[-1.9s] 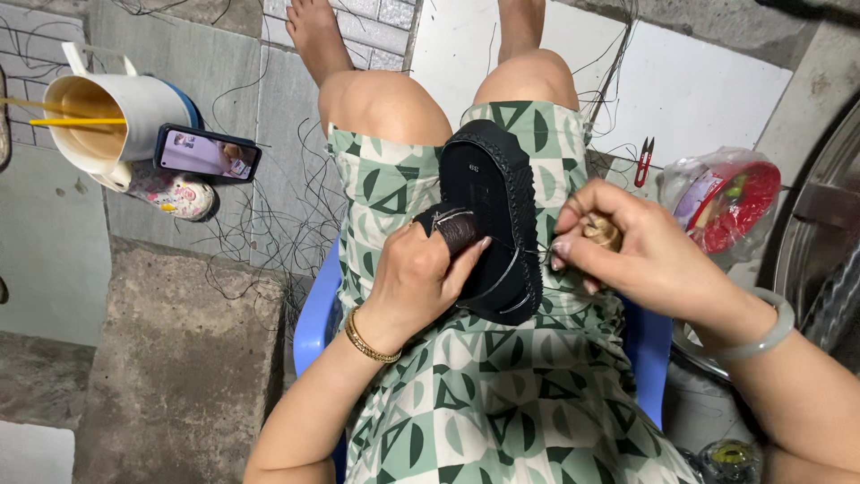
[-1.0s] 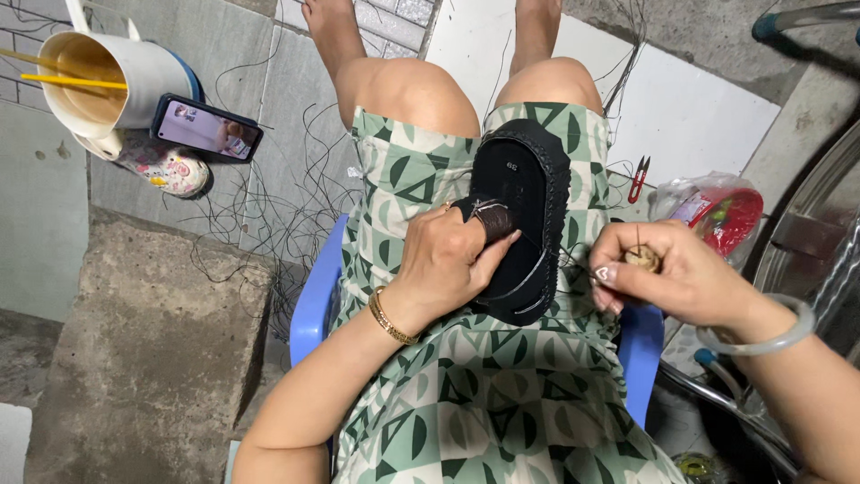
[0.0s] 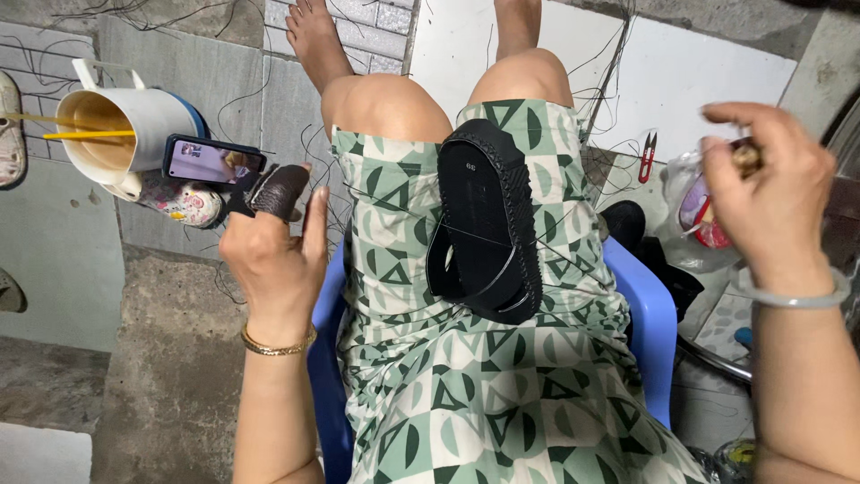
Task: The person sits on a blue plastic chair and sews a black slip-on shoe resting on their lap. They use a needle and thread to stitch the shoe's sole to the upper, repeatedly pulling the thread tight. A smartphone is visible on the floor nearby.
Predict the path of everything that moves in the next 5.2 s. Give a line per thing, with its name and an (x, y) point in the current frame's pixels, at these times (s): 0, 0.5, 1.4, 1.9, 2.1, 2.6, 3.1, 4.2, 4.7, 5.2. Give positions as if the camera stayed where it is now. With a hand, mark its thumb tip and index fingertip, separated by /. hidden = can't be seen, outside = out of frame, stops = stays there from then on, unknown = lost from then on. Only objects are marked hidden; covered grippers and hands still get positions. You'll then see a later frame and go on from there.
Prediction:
wooden-handled stitching awl: (743, 157) (586, 248) (582, 242) (605, 265) (606, 269) (565, 261) hidden (618, 285) (652, 272) (602, 265)
left hand: (333, 194)/(307, 185) (491, 228)/(468, 239) (470, 208)/(427, 220) (510, 284)/(499, 262) (505, 279)/(502, 260) (511, 282)/(506, 263) (486, 328)/(475, 323) (510, 258)/(508, 243) stops
right hand: (706, 143)/(701, 120) (540, 234)/(543, 242) (534, 235)/(539, 246) (585, 289)/(548, 248) (598, 289)/(547, 248) (584, 282)/(532, 252) (555, 282)/(539, 234) (597, 299)/(585, 312) (620, 277)/(621, 275) (565, 261)/(578, 260)

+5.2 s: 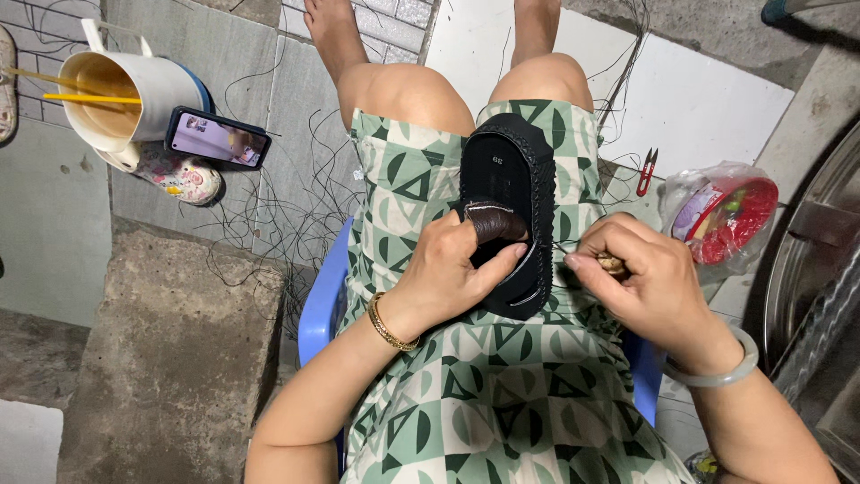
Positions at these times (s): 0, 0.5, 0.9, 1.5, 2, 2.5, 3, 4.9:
black slip-on sandal: (508, 216) (524, 218) (535, 207) (507, 217) (471, 270) (487, 227) stops
wooden-handled stitching awl: (609, 263) (622, 248) (649, 242) (633, 238) (712, 365) (659, 280) (635, 242) hidden
left hand: (518, 246)/(520, 236) (522, 253)/(526, 230) (552, 292)/(505, 286) (516, 228)/(534, 218) (415, 400)/(360, 347) (268, 266)/(270, 260) (327, 206)/(322, 221) (346, 203)/(337, 206)
right hand: (573, 258)/(585, 258) (589, 235)/(609, 249) (605, 231)/(623, 248) (591, 234)/(599, 245) (748, 341)/(714, 341) (692, 169)/(679, 177) (648, 190)/(633, 196) unknown

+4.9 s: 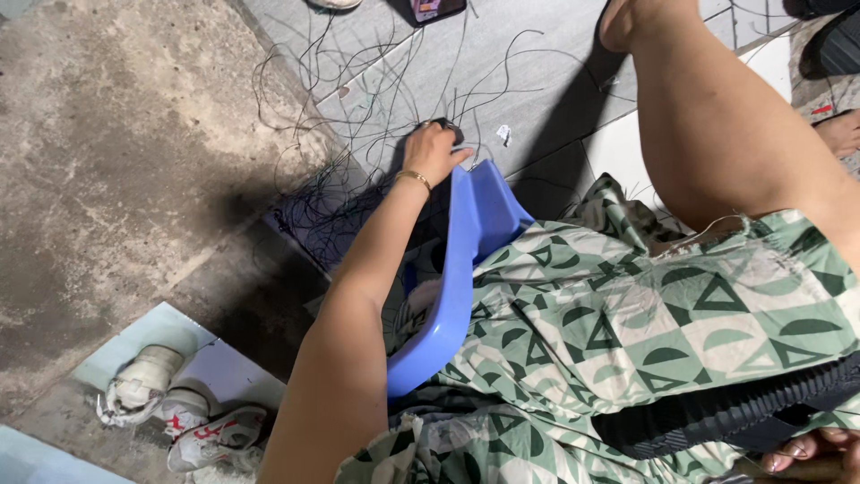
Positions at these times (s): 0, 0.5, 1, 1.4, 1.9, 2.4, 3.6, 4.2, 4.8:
wooden-handled stitching awl: hidden hidden (782, 448) (764, 446) (752, 454) outside outside outside outside
length of black thread: hidden hidden (316, 160) (247, 195) (243, 228) (482, 453) (341, 322) (590, 319) (685, 462)
left hand: (466, 155)/(451, 148) (361, 223)/(343, 210) (316, 154)/(309, 150) (240, 234)/(224, 195) (226, 280)/(216, 276) outside (83, 342)/(68, 336) (423, 435)/(391, 419) outside

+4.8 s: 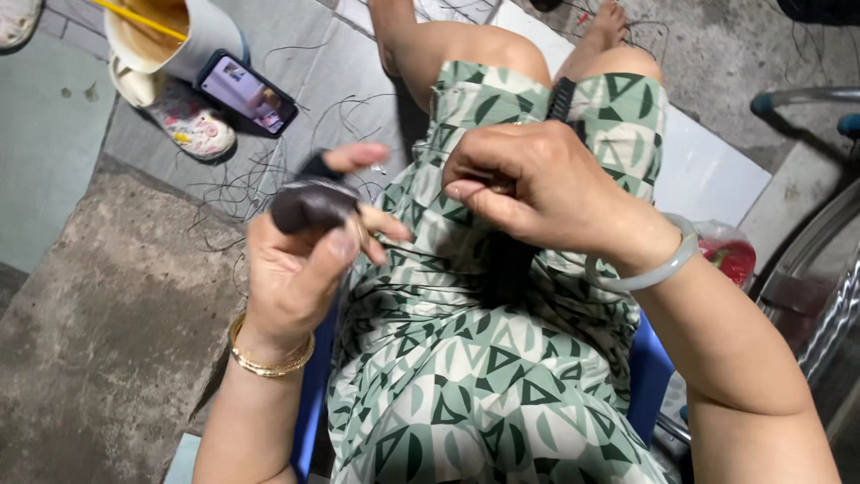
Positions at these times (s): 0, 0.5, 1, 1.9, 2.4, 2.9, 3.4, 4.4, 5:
black slip-on sandal: (517, 255) (517, 255) (550, 178) (536, 234) (540, 227) (536, 224) (542, 226) (514, 256) (543, 231)
wooden-handled stitching awl: (500, 184) (549, 206) (585, 248) hidden hidden (589, 289) (603, 306) (506, 239) (575, 274)
length of black thread: (417, 202) (427, 235) (542, 241) (461, 227) (459, 226) (459, 226) (466, 227) (462, 246) (461, 221)
left hand: (360, 232)/(379, 230) (383, 267)/(371, 249) (529, 288)/(483, 283) (525, 333)/(459, 345) (541, 331)/(475, 332) (537, 324)/(491, 316) (536, 328)/(487, 321) (523, 318)/(475, 313) (543, 344)/(480, 327)
right hand: (452, 185)/(465, 188) (496, 203)/(501, 207) (562, 242)/(571, 240) (699, 279)/(694, 247) (599, 321)/(578, 275) (566, 285)/(565, 265) (572, 314)/(575, 306) (513, 227)/(543, 229) (633, 318)/(621, 268)

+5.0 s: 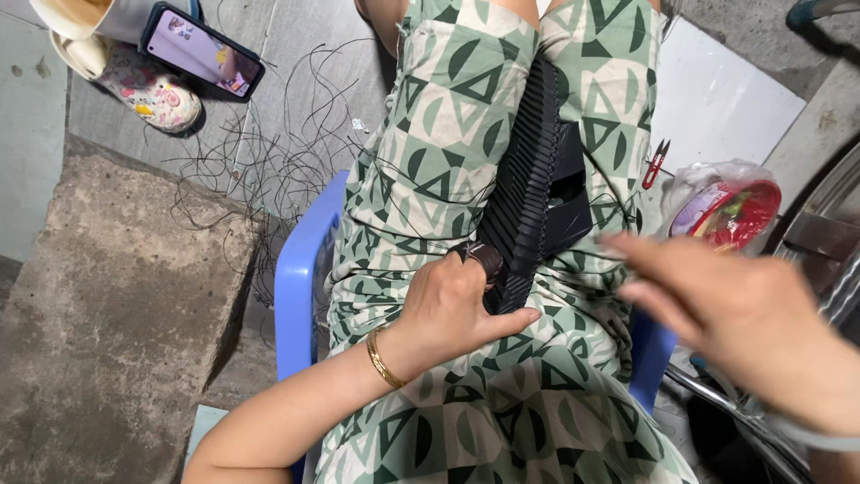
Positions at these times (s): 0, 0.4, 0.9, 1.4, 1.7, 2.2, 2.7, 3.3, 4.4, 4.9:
wooden-handled stitching awl: (566, 245) (616, 265) (583, 254) (552, 244) (554, 249) (558, 259) (552, 263) hidden (647, 280) (657, 312)
length of black thread: (430, 196) (430, 196) (430, 196) (430, 196) (430, 196) (441, 197) (469, 233) (603, 246) (643, 275) (631, 297)
left hand: (534, 318)/(465, 304) (536, 314)/(472, 299) (534, 306)/(483, 298) (535, 296)/(490, 291) (533, 290)/(490, 290) (467, 246)/(467, 232) (469, 270)/(497, 247) (522, 312)/(477, 231) (595, 307)/(609, 296) (530, 272)/(574, 248)
right hand: (633, 289)/(620, 233) (607, 297)/(569, 248) (577, 270)/(549, 240) (547, 260)/(553, 243) (558, 261)/(546, 244) (550, 273)/(555, 256) (540, 275)/(551, 235) (654, 334)/(628, 278) (605, 278)/(597, 287) (618, 312)/(612, 321)

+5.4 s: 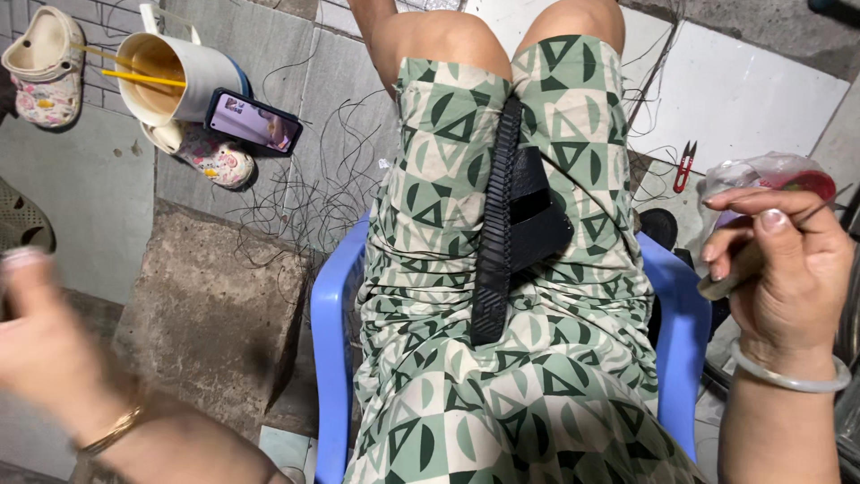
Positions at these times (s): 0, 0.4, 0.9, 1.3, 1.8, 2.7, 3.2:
black slip-on sandal: (513, 218) (513, 218) (496, 228) (488, 228) (472, 232) (497, 209) (534, 174)
wooden-handled stitching awl: (732, 273) (596, 233) (511, 212) hidden hidden (633, 264) (602, 308)
length of black thread: (403, 255) (441, 244) (429, 264) (424, 227) (396, 163) hidden hidden
left hand: (34, 251)/(15, 228) (449, 272)/(423, 268) (400, 331)/(424, 335) (327, 181)/(364, 185) (290, 121)/(306, 125) (465, 288)/(416, 312) (492, 279)/(492, 294)
right hand: (756, 212)/(741, 215) (549, 213)/(533, 203) (489, 214)/(460, 194) (467, 210)/(456, 202) (455, 213)/(459, 212) (608, 230)/(595, 234) (569, 310)/(559, 238)

